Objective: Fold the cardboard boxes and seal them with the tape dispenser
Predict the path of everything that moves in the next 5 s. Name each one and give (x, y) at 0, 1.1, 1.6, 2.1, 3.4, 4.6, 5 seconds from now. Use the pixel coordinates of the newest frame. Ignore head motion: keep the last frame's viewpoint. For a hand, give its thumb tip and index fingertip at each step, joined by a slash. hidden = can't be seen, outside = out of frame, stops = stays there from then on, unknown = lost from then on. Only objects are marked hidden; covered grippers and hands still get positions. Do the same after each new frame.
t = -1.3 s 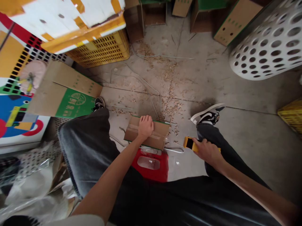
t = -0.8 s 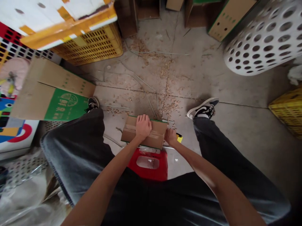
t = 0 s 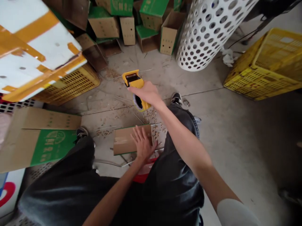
small brown and green cardboard box: (133, 140) (109, 135) stops
yellow tape dispenser: (137, 88) (131, 92) (131, 92) (133, 93) (131, 93) stops
left hand: (152, 139)/(141, 128) (112, 136)/(96, 121) (107, 136)/(93, 122) (107, 137)/(93, 123) (106, 135)/(94, 123) (106, 133)/(95, 123) (108, 134)/(94, 122)
right hand: (128, 89)/(136, 90) (124, 92)/(132, 90) (123, 92)/(132, 91) (125, 93)/(134, 90) (123, 94)/(132, 93) stops

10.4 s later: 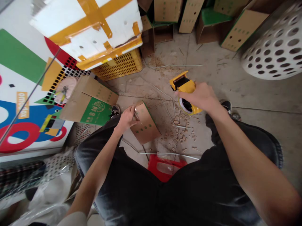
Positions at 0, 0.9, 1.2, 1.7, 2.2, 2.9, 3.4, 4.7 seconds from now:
left hand: (138, 121)/(137, 107) (137, 118)/(137, 110) (136, 118)/(137, 108) (141, 123)/(136, 107) (138, 121)/(136, 109) (144, 124)/(137, 107) (139, 121)/(136, 106) (138, 120)/(136, 108)

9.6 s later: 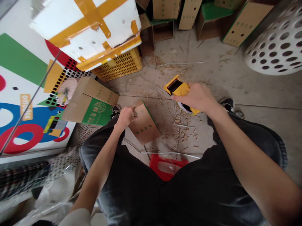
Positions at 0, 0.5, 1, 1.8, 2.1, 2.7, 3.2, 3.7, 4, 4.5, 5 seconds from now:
yellow tape dispenser: (181, 92) (180, 93) (180, 93) (180, 93) (180, 93) (179, 95) (178, 96) stops
left hand: (136, 118)/(135, 112) (135, 116)/(134, 111) (132, 114)/(133, 112) (130, 113)/(135, 111) (139, 121)/(136, 109) (135, 113)/(135, 109) (138, 115)/(135, 110) (135, 115)/(135, 112) (132, 113)/(134, 112) (134, 114)/(134, 113) (137, 116)/(135, 112)
right hand: (172, 97)/(183, 92) (172, 98)/(184, 93) (172, 99)/(182, 94) (172, 100)/(182, 95) (173, 100)/(183, 95) (172, 103)/(181, 96) (172, 104)/(181, 98) stops

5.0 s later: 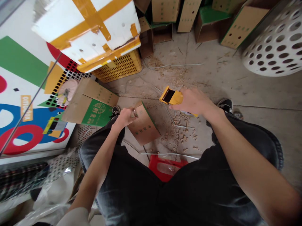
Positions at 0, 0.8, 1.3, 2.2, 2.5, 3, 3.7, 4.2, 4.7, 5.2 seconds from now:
left hand: (136, 117)/(135, 113) (133, 115)/(134, 113) (132, 114)/(133, 114) (136, 116)/(134, 113) (141, 120)/(135, 110) (137, 112)/(134, 109) (134, 109)/(134, 108) (139, 119)/(133, 105) (134, 112)/(134, 106) (142, 123)/(134, 106)

